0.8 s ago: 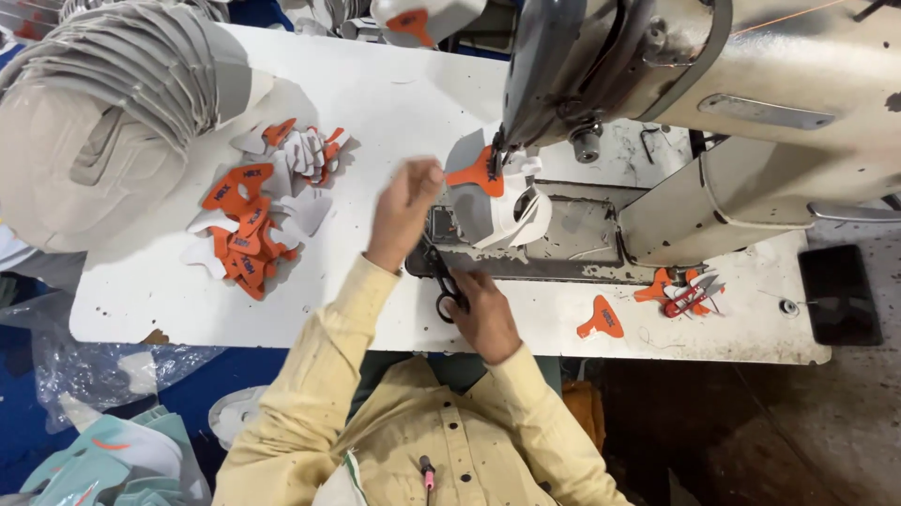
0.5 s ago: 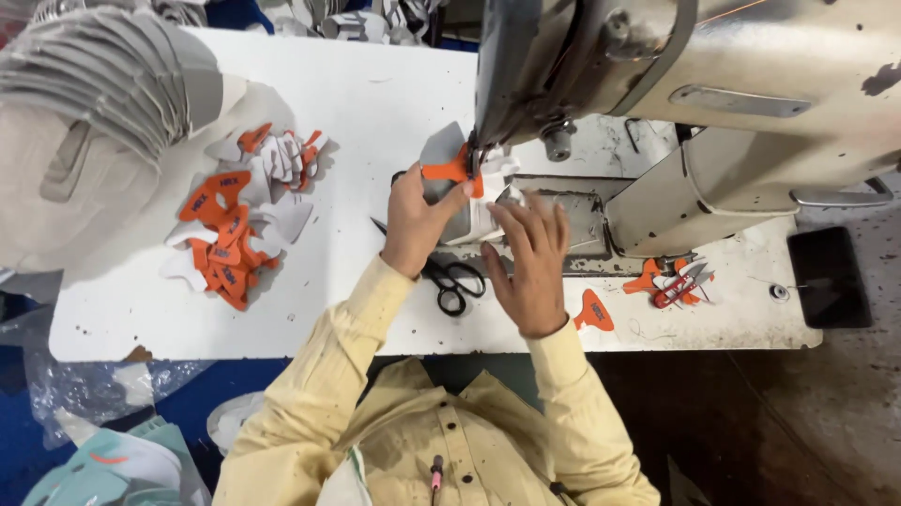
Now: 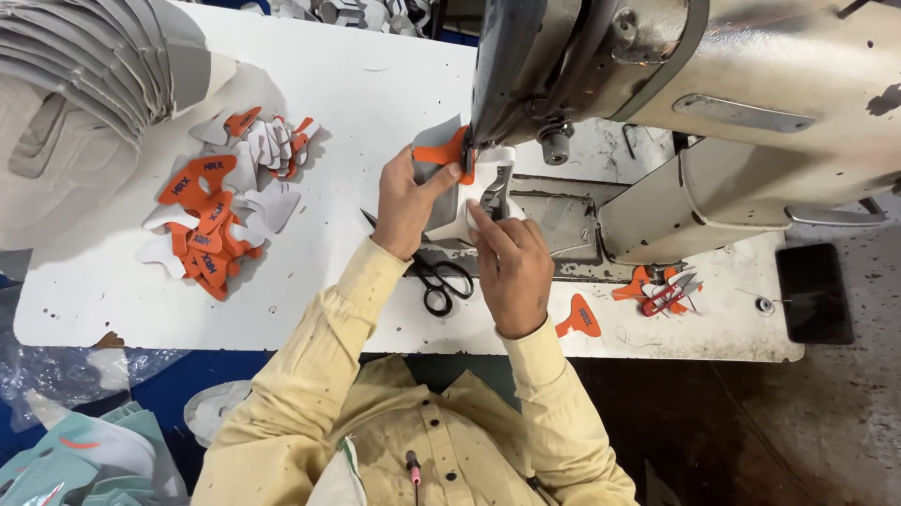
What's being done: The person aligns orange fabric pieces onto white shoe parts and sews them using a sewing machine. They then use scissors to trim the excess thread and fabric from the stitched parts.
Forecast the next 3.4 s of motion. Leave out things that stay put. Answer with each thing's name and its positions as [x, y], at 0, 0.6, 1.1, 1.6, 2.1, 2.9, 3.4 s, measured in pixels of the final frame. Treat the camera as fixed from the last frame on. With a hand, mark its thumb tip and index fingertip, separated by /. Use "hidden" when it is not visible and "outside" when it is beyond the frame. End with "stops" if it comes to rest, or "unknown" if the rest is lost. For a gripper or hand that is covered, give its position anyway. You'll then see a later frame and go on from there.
grey-white shoe part with orange patch: [459, 180] [459, 185] [457, 194] [463, 196] [472, 194] [473, 172] [465, 155]
left hand: [460, 165]/[457, 150] [455, 161]/[441, 150] [415, 170]/[395, 129] [432, 232]/[437, 190] [460, 243]/[453, 197] [445, 205]/[453, 170] [439, 188]/[448, 158]
right hand: [477, 234]/[471, 202] [498, 210]/[486, 182] [503, 213]/[489, 183] [503, 223]/[491, 192] [521, 184]/[501, 173] [528, 184]/[510, 175] [760, 226]/[781, 172]

